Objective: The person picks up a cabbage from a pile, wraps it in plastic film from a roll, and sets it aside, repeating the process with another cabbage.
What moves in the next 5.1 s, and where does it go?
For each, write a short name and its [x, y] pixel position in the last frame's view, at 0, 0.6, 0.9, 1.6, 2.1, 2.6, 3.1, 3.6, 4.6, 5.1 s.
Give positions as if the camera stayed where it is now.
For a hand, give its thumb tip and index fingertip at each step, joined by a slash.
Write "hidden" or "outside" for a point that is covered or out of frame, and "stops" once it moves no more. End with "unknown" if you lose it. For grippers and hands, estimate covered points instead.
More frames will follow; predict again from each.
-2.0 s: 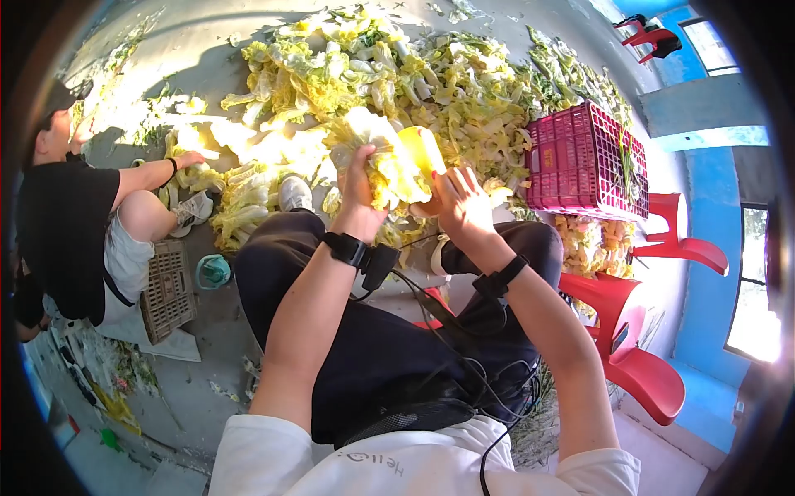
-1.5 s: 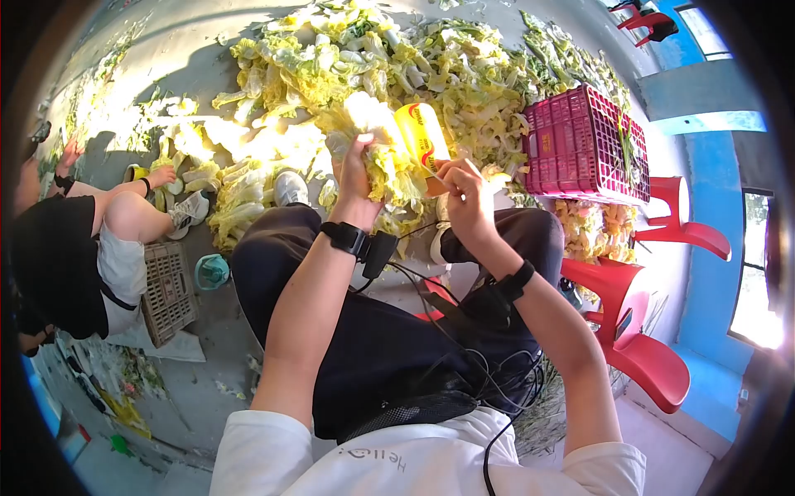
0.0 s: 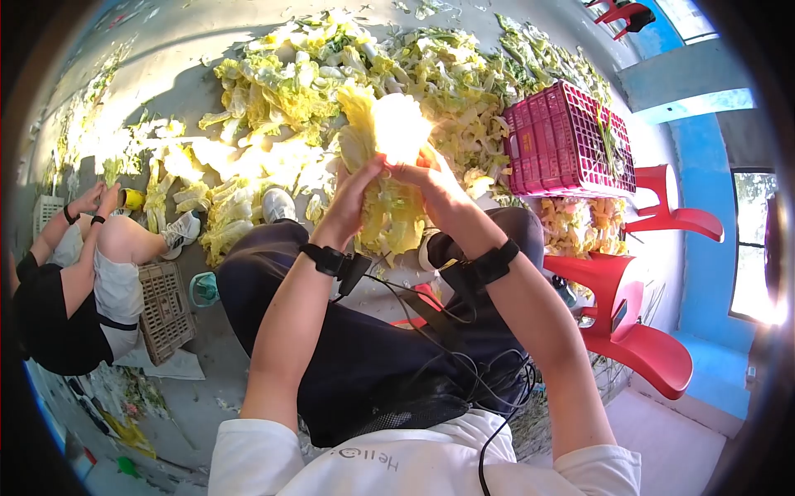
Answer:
napa cabbage: [388, 167] [396, 151] [416, 137] [452, 136] [421, 130] [424, 135] [418, 142] [421, 136] [412, 150] [416, 143]
yellow plastic film roll: hidden hidden [390, 132] [391, 134] [370, 118] [365, 128] [358, 144] [368, 151] [357, 129] [360, 130]
left hand: [376, 156]/[392, 153] [361, 142]/[363, 135] [367, 123]/[384, 118] [377, 110]/[397, 123] [388, 146]/[343, 117] [326, 137]/[360, 140] [365, 158]/[370, 160] [368, 160]/[378, 173] [359, 151]/[362, 147] [346, 139]/[351, 137]
right hand: [393, 160]/[390, 146] [388, 165]/[381, 148] [404, 144]/[394, 129] [452, 134]/[427, 127] [413, 141]/[409, 130] [431, 123]/[412, 121] [425, 127]/[406, 125] [424, 130]/[409, 127] [421, 143]/[401, 141] [420, 138]/[404, 138]

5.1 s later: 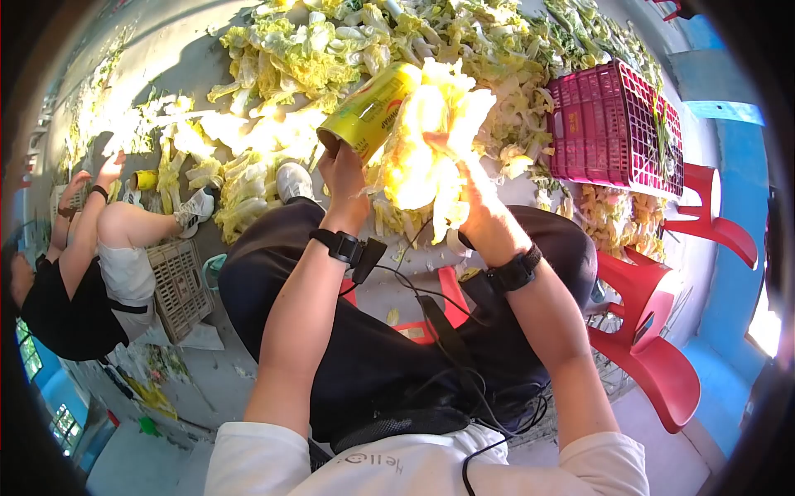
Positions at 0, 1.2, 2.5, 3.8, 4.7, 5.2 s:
napa cabbage: [435, 140] [435, 154] [444, 146] [436, 149] [428, 154] [426, 163]
yellow plastic film roll: [368, 114] [425, 101] [387, 113] [369, 125] [366, 132] [356, 134]
left hand: [350, 127]/[358, 121] [382, 127]/[397, 107] [346, 133]/[377, 113] [332, 105]/[370, 97] [338, 115]/[363, 102] [347, 112]/[367, 110]
right hand: [438, 137]/[420, 131] [424, 143]/[427, 136] [461, 136]/[427, 127] [481, 125]/[435, 120] [472, 129]/[428, 127] [450, 143]/[425, 142]

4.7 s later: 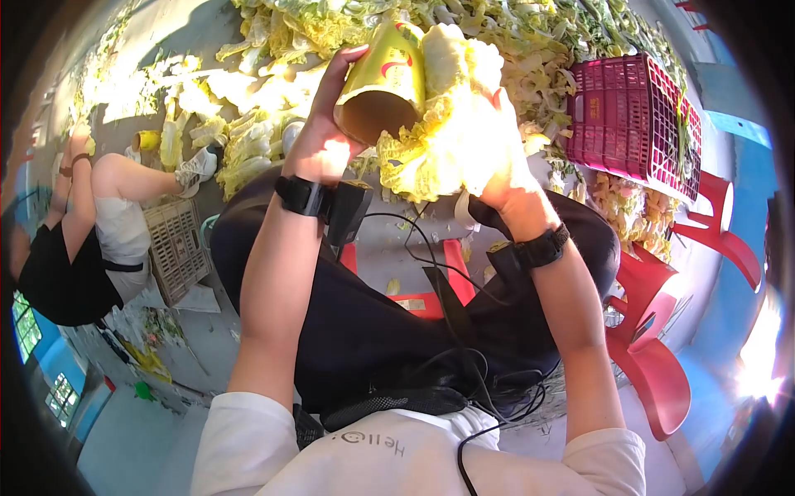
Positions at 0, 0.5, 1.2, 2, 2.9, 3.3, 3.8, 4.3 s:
napa cabbage: [447, 114] [445, 123] [440, 135] [447, 148] [466, 112] [487, 100] [481, 101] [473, 111]
yellow plastic film roll: [383, 81] [371, 83] [365, 94] [379, 91] [388, 56] [402, 51] [404, 57] [400, 73]
left hand: [353, 59]/[381, 50] [363, 58]/[384, 59] [350, 53]/[379, 61] [377, 54]/[391, 57] [361, 67]/[391, 57] [369, 53]/[422, 51] [359, 68]/[396, 62] [376, 54]/[397, 59]
right hand: [497, 92]/[450, 85] [473, 102]/[444, 101] [471, 119]/[442, 113] [463, 148]/[444, 129] [500, 109]/[462, 92] [530, 88]/[485, 70] [520, 106]/[486, 84] [500, 101]/[470, 92]

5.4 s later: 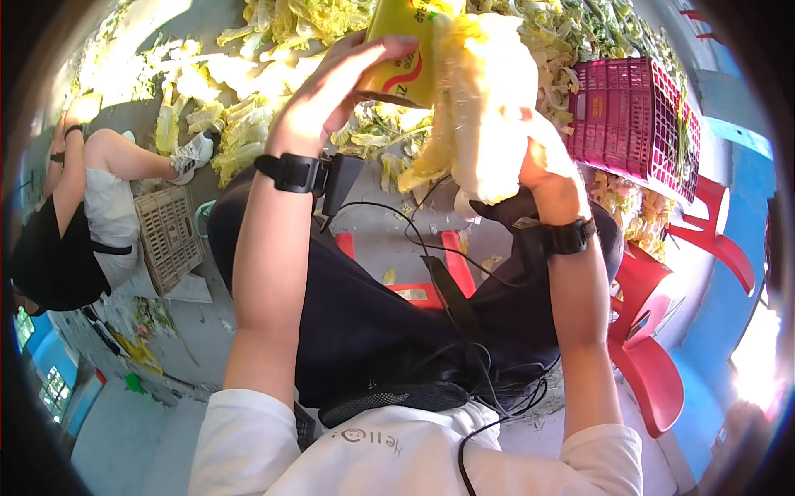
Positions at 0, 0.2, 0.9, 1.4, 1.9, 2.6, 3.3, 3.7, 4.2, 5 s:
napa cabbage: [478, 105] [470, 99] [566, 70] [553, 72] [538, 52] [528, 53] [513, 66] [505, 69] [491, 78] [499, 75]
yellow plastic film roll: [405, 52] [393, 19] outside outside outside outside outside [429, 4] outside outside
left hand: [400, 42]/[407, 38] [425, 52]/[383, 34] [436, 18]/outside [494, 30]/[467, 10] [507, 34]/[471, 1] outside outside outside/[440, 2] [415, 23]/[438, 14] [424, 19]/[404, 8]
right hand: [515, 117]/[486, 100] [503, 117]/[486, 91] [552, 118]/[572, 90] [552, 97]/[562, 70] [522, 74]/[556, 66] [579, 56]/[532, 37] [569, 62]/[506, 35] [548, 39]/[511, 16] [474, 78]/[481, 41] [521, 49]/[486, 41]

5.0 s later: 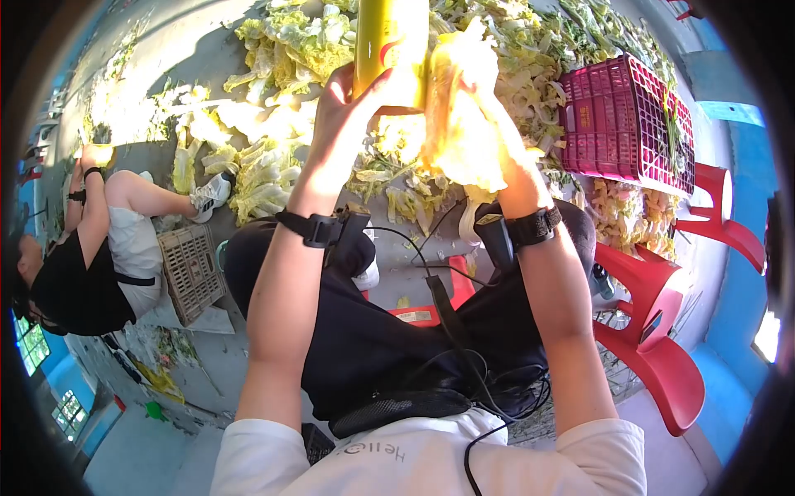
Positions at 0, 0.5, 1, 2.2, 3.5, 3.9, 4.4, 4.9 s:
napa cabbage: [462, 112] [443, 109] [435, 112] [440, 151] [421, 147] [416, 150] [409, 120] [390, 120]
yellow plastic film roll: [393, 52] [391, 50] [382, 49] [403, 76] [445, 53] [447, 56] [461, 54] [432, 49]
left hand: [388, 76]/[375, 64] [407, 92]/[363, 41] [399, 83]/[354, 53] [343, 79]/[383, 71] [404, 119]/[392, 95] [408, 138]/[407, 128] [388, 89]/[393, 69] [404, 97]/[372, 74]
right hand: [477, 85]/[447, 83] [458, 110]/[436, 94] [449, 93]/[434, 92] [432, 92]/[418, 79] [472, 62]/[436, 50] [456, 62]/[433, 49] [464, 66]/[443, 51] [475, 64]/[453, 53]

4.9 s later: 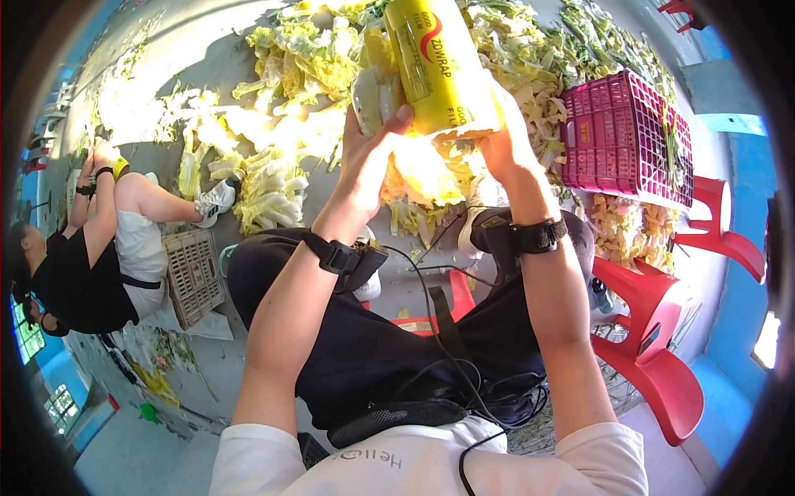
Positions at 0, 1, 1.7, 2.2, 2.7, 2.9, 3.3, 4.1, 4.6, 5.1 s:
napa cabbage: [400, 134] [390, 141] [418, 130] [410, 145] [409, 135] [397, 130] [387, 133] [399, 136] [411, 134] [400, 214]
yellow plastic film roll: [441, 67] [468, 74] [470, 79] [495, 77] [482, 74] [469, 84] [455, 103] [462, 117] [476, 119] [495, 199]
left hand: [414, 113]/[383, 89] [351, 106]/[387, 88] [441, 133]/[408, 106] [414, 148]/[419, 119] [396, 110]/[439, 118] [408, 106]/[426, 104] [410, 106]/[410, 95] [433, 124]/[409, 107] [443, 120]/[420, 107] [437, 222]/[407, 169]
right hand: [481, 82]/[461, 71] [513, 90]/[471, 67] [496, 97]/[488, 64] [524, 78]/[476, 63] [530, 89]/[483, 75] [512, 103]/[470, 87] [496, 102]/[464, 83] [473, 94]/[470, 81] [491, 94]/[499, 88] [481, 251]/[521, 178]

